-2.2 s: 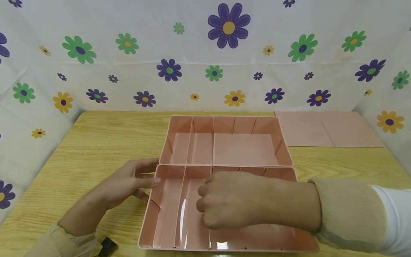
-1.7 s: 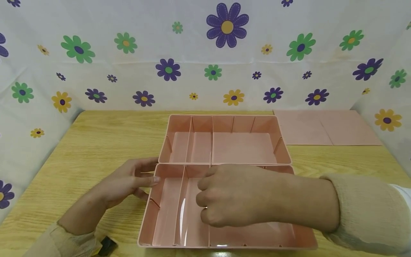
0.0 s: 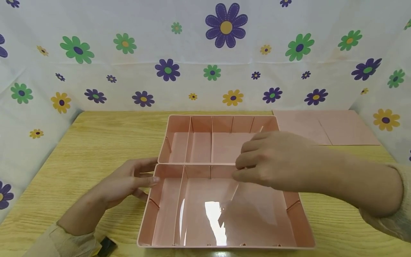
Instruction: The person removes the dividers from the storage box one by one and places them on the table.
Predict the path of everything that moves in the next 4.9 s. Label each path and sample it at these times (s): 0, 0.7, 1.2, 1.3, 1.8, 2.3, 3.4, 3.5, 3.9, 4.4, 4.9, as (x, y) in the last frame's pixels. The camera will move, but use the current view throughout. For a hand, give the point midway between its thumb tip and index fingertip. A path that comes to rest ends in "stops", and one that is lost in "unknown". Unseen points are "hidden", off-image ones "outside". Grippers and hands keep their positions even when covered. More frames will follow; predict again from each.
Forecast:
pink plastic divider: (240, 177) (283, 138) (312, 131) (313, 131) (310, 165) (312, 159) (311, 154) (310, 154) (311, 154) (307, 156) (307, 156)
right hand: (236, 168) (279, 137) (305, 135) (306, 139) (299, 170) (294, 172) (291, 167) (291, 167) (291, 165) (284, 139) (222, 139)

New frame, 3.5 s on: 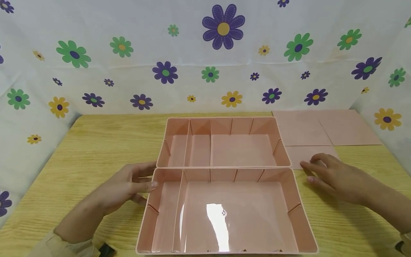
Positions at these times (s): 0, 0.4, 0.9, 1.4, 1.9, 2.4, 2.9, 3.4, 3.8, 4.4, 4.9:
pink plastic divider: (210, 141) (210, 141) (210, 141) (210, 141) (211, 144) (211, 142) (210, 140) (210, 132) (213, 127) (256, 116) (325, 117)
right hand: (291, 169) (292, 167) (284, 141) (220, 142) (204, 147) (204, 151) (204, 147) (205, 141) (209, 136) (249, 123) (318, 119)

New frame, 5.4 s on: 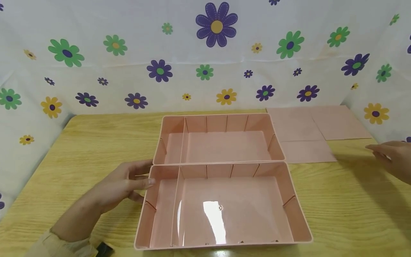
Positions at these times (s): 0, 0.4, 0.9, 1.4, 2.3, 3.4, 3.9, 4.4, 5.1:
pink plastic divider: (365, 148) (363, 160) (360, 158) (360, 156) (352, 149) stops
right hand: (354, 147) (352, 163) (345, 163) (344, 163) (337, 156) (215, 149) (166, 208) (163, 218) (174, 213)

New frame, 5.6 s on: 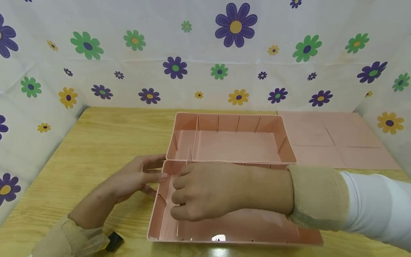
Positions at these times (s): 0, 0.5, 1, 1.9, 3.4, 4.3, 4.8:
pink plastic divider: (184, 191) (218, 158) (331, 148) (338, 184) stops
right hand: (179, 200) (207, 163) (309, 147) (313, 188) (307, 164) (191, 132) (190, 134)

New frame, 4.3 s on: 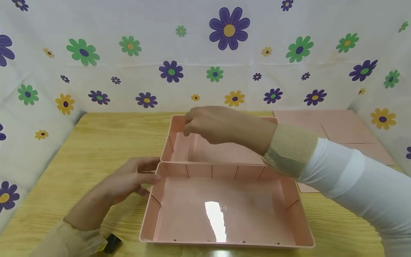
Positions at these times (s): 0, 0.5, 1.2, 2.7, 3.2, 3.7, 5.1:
pink plastic divider: (191, 141) (189, 139) (185, 136) (252, 96) (323, 108) (398, 163) (378, 177)
right hand: (188, 134) (188, 136) (182, 137) (251, 101) (320, 111) (390, 166) (358, 183)

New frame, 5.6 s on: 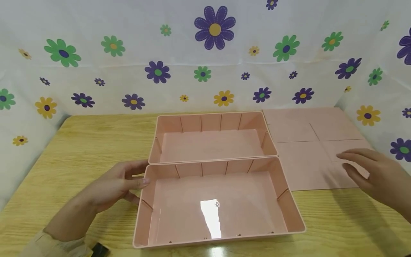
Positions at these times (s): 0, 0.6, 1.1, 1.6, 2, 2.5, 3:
left hand: (152, 168) (150, 170) (147, 165) (147, 164) (147, 163) (144, 163) unknown
right hand: (323, 161) (265, 162) (266, 161) (266, 161) (267, 160) (262, 155) unknown

